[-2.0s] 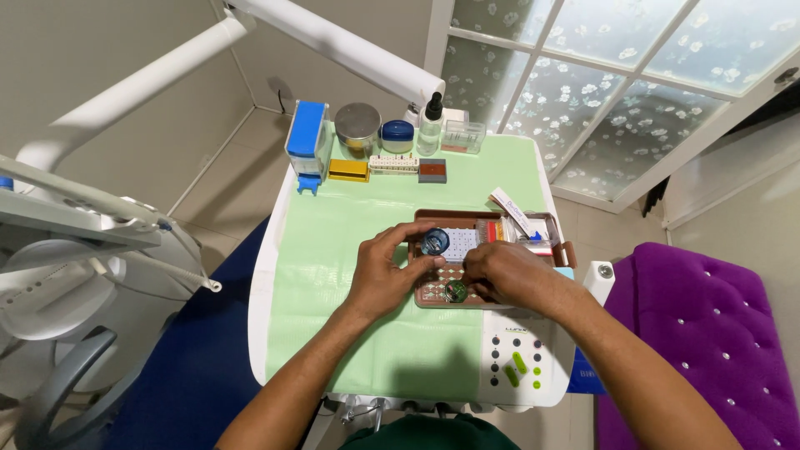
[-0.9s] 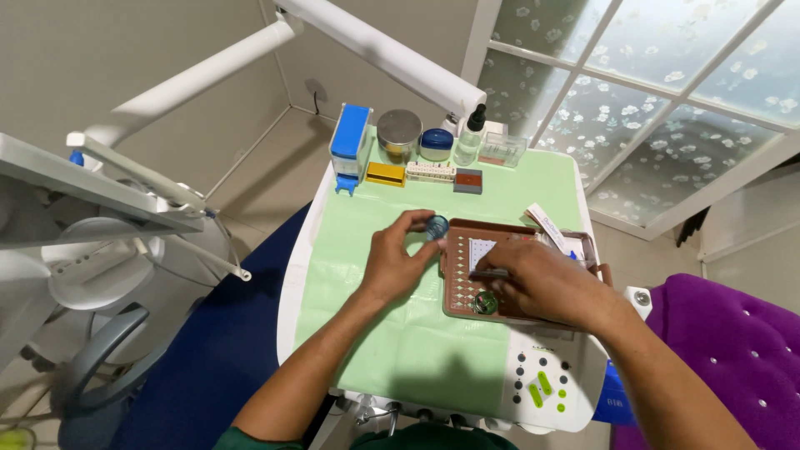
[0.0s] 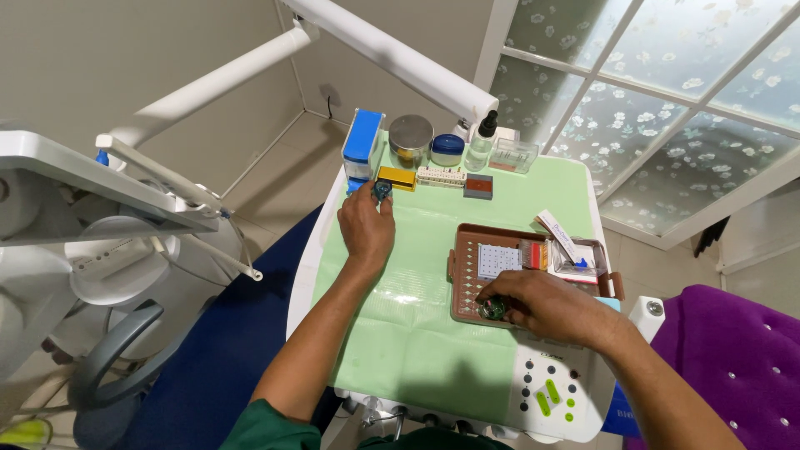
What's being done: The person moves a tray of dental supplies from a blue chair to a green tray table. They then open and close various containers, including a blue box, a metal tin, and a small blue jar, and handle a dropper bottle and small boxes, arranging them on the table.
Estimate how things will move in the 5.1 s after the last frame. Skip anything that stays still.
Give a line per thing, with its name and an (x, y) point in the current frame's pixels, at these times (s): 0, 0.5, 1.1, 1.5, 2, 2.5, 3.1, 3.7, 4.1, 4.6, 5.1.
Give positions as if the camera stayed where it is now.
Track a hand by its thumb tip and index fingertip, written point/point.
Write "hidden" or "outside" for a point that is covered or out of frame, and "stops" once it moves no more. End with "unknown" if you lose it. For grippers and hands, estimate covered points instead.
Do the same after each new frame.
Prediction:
small blue glass cup: (381, 190) (375, 193) (372, 197) (367, 202) (379, 198) stops
small green glass cup: (495, 307) (494, 306) (496, 305) (494, 307) (495, 307) (495, 306) (494, 251) stops
left hand: (388, 202)/(372, 185) (383, 203)/(366, 187) (378, 207)/(360, 193) (375, 214)/(357, 201) (385, 211)/(370, 197) (389, 211)/(367, 191) (481, 265)/(489, 228) (480, 264)/(485, 231) stops
right hand: (513, 319)/(480, 296) (508, 323)/(481, 294) (509, 321)/(481, 293) (508, 323)/(482, 293) (508, 324)/(481, 293) (509, 321)/(482, 292) (502, 269)/(499, 233) (496, 270)/(490, 250) (517, 239)/(506, 233) (528, 234)/(516, 228) (504, 246)/(491, 228)

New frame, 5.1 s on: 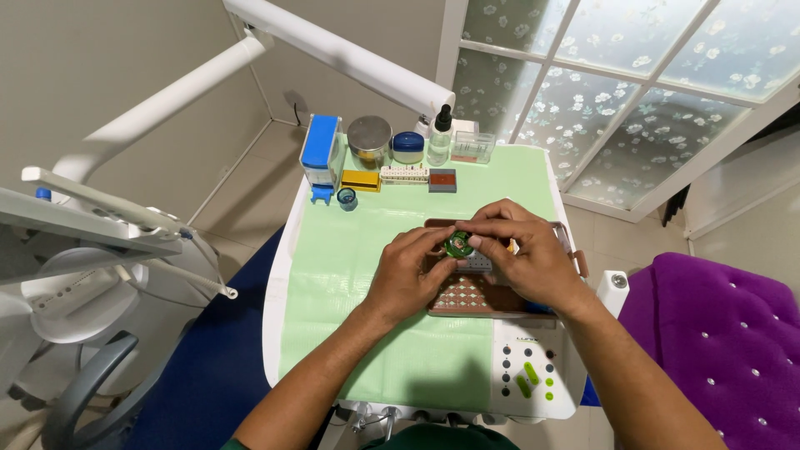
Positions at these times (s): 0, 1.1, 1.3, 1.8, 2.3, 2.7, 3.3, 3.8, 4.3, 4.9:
small green glass cup: (460, 245) (396, 227) (387, 194) (376, 197) stops
small clear bur case with yellow insert: hidden hidden hidden hidden hidden hidden (514, 239) (524, 231) (507, 192) (504, 188)
left hand: (457, 263)/(453, 229) (403, 246)/(387, 217) (381, 246)/(355, 219) (359, 250)/(342, 229) (378, 252)/(369, 230) (436, 245)/(434, 223) (467, 257)/(465, 221) (508, 236)/(510, 209) (493, 200)/(491, 182) (489, 201)/(486, 169)
right hand: (473, 242)/(459, 225) (401, 238)/(395, 210) (389, 209)/(383, 185) (377, 209)/(374, 187) (413, 191)/(414, 175) (489, 270)/(487, 239) (513, 258)/(505, 222) (536, 246)/(517, 211) (526, 199)/(515, 178) (514, 202)/(509, 173)

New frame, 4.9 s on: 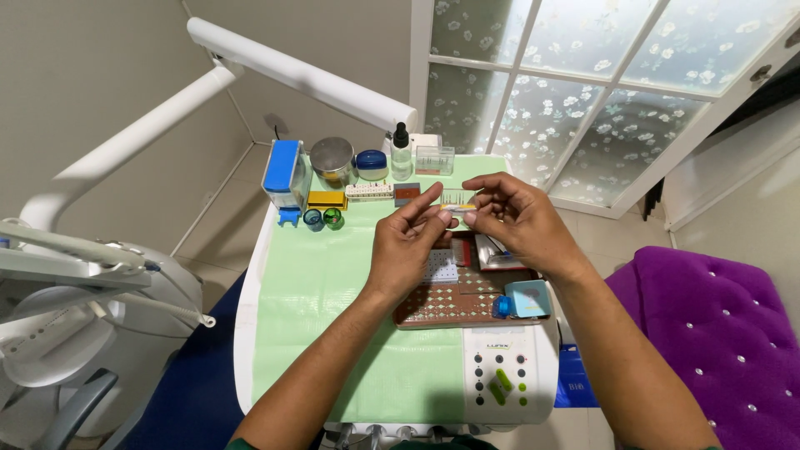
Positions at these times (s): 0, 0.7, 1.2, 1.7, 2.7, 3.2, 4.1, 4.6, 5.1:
small clear bur case with yellow insert: (458, 204) (457, 219) (458, 221) (440, 256) (434, 186) stops
left hand: (446, 217)/(442, 186) (442, 218)/(447, 201) (441, 222)/(446, 204) (436, 264)/(434, 244) (368, 269)/(366, 254) (370, 267)/(369, 254) (372, 265)/(371, 252) (369, 266)/(369, 254) (364, 266)/(363, 255)
right hand: (469, 216)/(463, 189) (476, 216)/(465, 202) (478, 219)/(467, 207) (457, 260)/(453, 241) (447, 184)/(448, 179) (447, 186)/(446, 182) (443, 190)/(445, 184) (458, 178)/(461, 171) (452, 172)/(446, 155)

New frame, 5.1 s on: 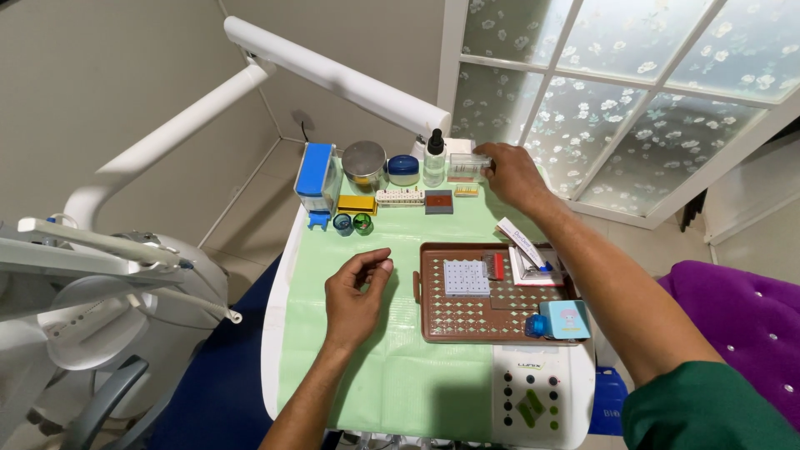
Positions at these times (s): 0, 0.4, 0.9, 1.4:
slim white box with printed label: (521, 243) (521, 243) (535, 239) (559, 262)
left hand: (390, 264)/(389, 253) (389, 263)/(388, 252) (428, 254)/(426, 239) (488, 230)/(488, 215)
right hand: (481, 171)/(477, 154) (489, 171)/(487, 153) (520, 227)/(514, 210) (503, 238)/(502, 223)

